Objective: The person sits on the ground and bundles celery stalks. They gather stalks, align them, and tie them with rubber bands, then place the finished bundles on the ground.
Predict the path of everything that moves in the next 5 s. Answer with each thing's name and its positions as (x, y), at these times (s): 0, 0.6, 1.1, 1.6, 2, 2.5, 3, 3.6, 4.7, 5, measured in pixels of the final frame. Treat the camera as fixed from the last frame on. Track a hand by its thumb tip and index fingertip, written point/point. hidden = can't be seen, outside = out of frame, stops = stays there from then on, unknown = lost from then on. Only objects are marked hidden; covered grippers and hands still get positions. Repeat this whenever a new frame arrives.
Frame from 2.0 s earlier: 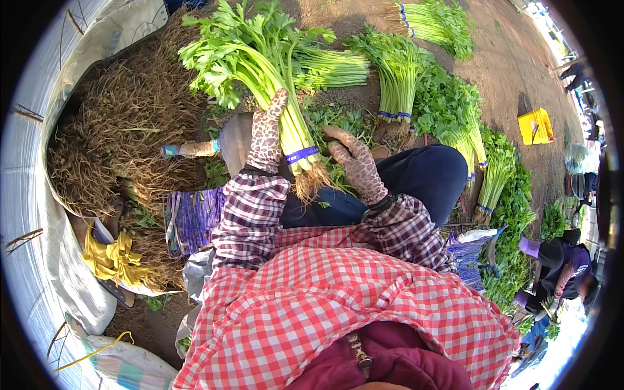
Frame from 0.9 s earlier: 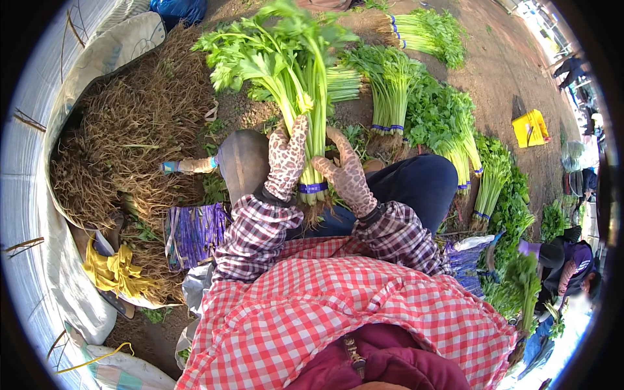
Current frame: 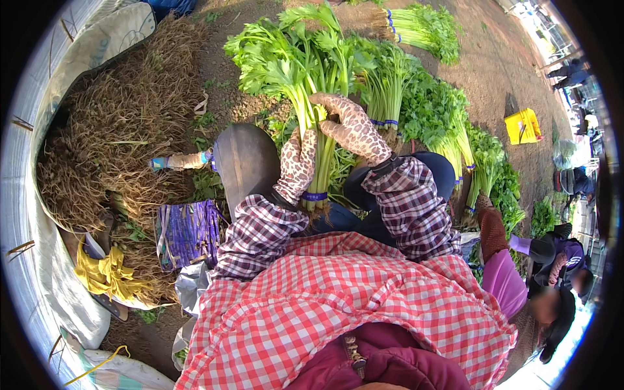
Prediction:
celery bundle with blue band: (310, 109) (309, 124) (286, 123) (314, 118) (326, 127) (325, 128) (344, 114) (401, 62) (437, 131) (437, 131)
left hand: (311, 133)/(313, 126) (301, 129)/(309, 126) (302, 126)/(297, 123) (315, 118)/(293, 111) (320, 111)/(312, 114) (305, 105)/(306, 106) (274, 144)/(267, 134) (312, 7)/(316, 16) (322, 153)/(324, 144) (317, 174)/(321, 160)
right hand: (323, 123)/(315, 102) (335, 118)/(337, 113) (352, 160)/(354, 143) (324, 177)/(320, 160) (317, 184)/(322, 163) (315, 181)/(322, 161) (347, 133)/(341, 125) (426, 87)/(408, 84) (419, 190)/(433, 182) (432, 165)/(436, 155)

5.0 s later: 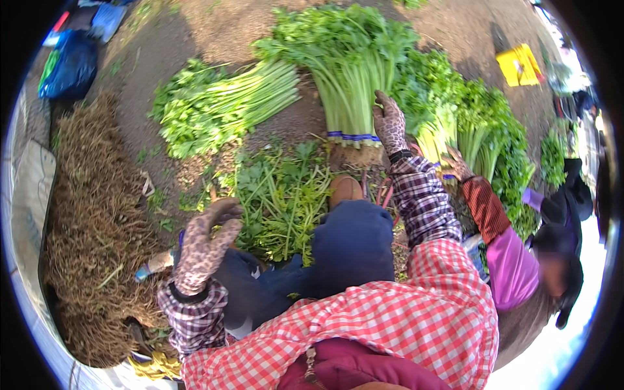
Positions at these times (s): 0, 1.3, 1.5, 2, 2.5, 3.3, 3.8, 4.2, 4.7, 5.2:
unbanded celery bunch with roots: hidden (235, 117) (236, 118) (226, 114) (154, 126) (115, 299) (124, 295) (115, 288) (122, 306) (132, 309)
left hand: (237, 222)/(236, 200) (250, 213)/(246, 184) (252, 211)/(248, 185) (261, 238)/(254, 208) (168, 198)/(221, 157) (112, 347)/(90, 312) (117, 350)/(102, 328) (97, 341)/(92, 332) (125, 365)/(108, 342) (137, 368)/(115, 340)
right hand: (373, 108)/(374, 95) (286, 125)/(275, 88) (293, 127)/(282, 102) (282, 116)/(279, 103) (238, 184)/(230, 150) (202, 337)/(171, 336) (219, 346)/(210, 341) (278, 312)/(267, 302) (207, 319)/(198, 306) (196, 321)/(182, 308)

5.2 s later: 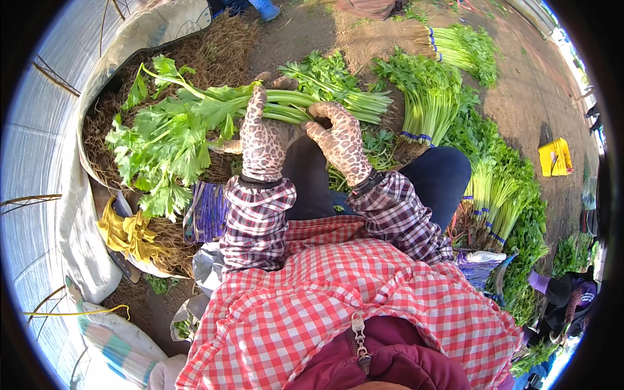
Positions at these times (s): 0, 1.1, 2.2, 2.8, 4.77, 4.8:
unbanded celery bunch with roots: (249, 105) (248, 114) (252, 117) (265, 87) (241, 121) (241, 120)
left hand: (261, 91)/(267, 74) (248, 99)/(265, 92) (221, 98)/(242, 87) (244, 67)/(287, 45) (250, 117)/(259, 114) (252, 119)/(261, 114)
right hand: (306, 127)/(310, 111) (316, 113)/(311, 117) (340, 169)/(335, 165) (319, 156)/(317, 123) (319, 140)/(321, 124) (310, 143)/(313, 125)

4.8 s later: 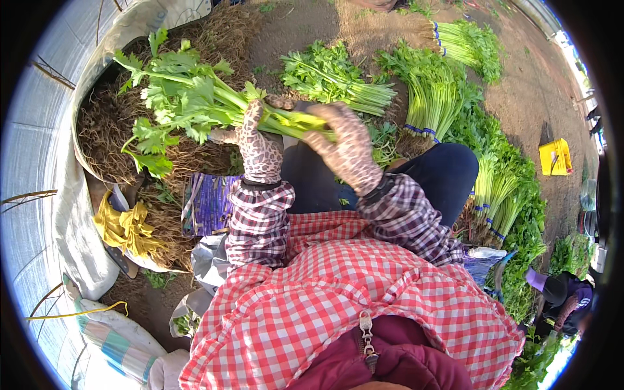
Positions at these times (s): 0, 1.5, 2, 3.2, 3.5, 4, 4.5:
unbanded celery bunch with roots: (239, 107) (269, 76) (376, 87) (383, 115) (384, 109) (392, 118) (387, 112)
left hand: (252, 106)/(261, 100) (297, 106)/(306, 93) (415, 111)/(410, 84) (401, 124)/(393, 105) (399, 114)/(386, 89) (423, 112)/(427, 105) (415, 103)/(414, 98)
right hand: (316, 133)/(320, 113) (379, 100)/(375, 81) (432, 91)/(426, 76) (439, 85)/(437, 73) (425, 93)/(417, 58) (426, 77)/(407, 34) (410, 76)/(402, 59)

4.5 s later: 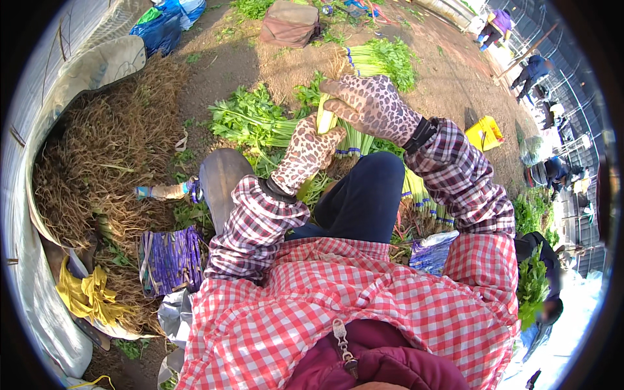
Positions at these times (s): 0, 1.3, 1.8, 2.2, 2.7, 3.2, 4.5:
unbanded celery bunch with roots: (317, 146) (305, 149) (309, 163) (308, 171) (299, 171) (308, 198) (135, 247)
left hand: (342, 131)/(340, 127) (336, 129)/(333, 131) (333, 143)/(334, 140) (333, 138)/(334, 137) (308, 127)/(318, 127) (266, 121)/(277, 114) (141, 231)/(122, 247)
right hand: (333, 108)/(324, 94) (313, 63)/(306, 52) (337, 108)/(328, 101) (333, 105)/(321, 98) (336, 98)/(333, 86) (259, 123)/(245, 107) (302, 196)/(301, 191)

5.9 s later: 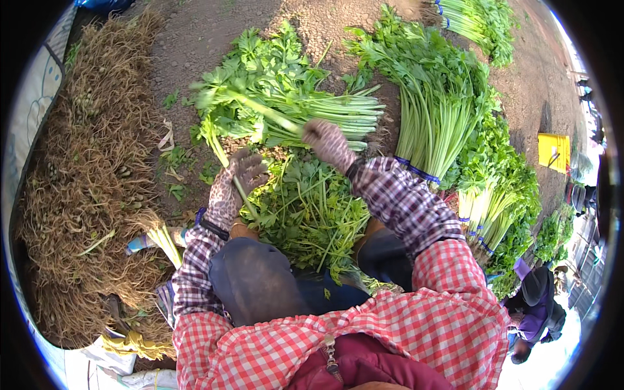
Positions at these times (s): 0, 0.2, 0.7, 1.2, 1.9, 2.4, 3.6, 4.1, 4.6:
bunch of loose celery stalks: (302, 102) (302, 102) (302, 102) (299, 112) (292, 120) (289, 125) (234, 120) (319, 365) outside
thin leafy celery stalks: (222, 156) (239, 148) (218, 158) (220, 166) (220, 169) (224, 171) hidden hidden hidden
single celery stalk: (258, 107) (245, 154) hidden hidden hidden hidden hidden hidden hidden
left hand: (234, 160)/(248, 150) (242, 153)/(259, 143) (231, 167)/(239, 160) (230, 172)/(236, 165) (228, 175)/(235, 169) (229, 170)/(237, 165) (257, 87)/(268, 69) (327, 160)/(336, 118) (270, 226)/(331, 189)
right hand: (304, 135)/(304, 135) (293, 171)/(291, 168) (358, 127)/(350, 110) (357, 128)/(345, 107) (355, 136)/(344, 121) (337, 147)/(339, 132) (283, 147)/(281, 113) (337, 206)/(319, 164) (305, 302)/(287, 269)

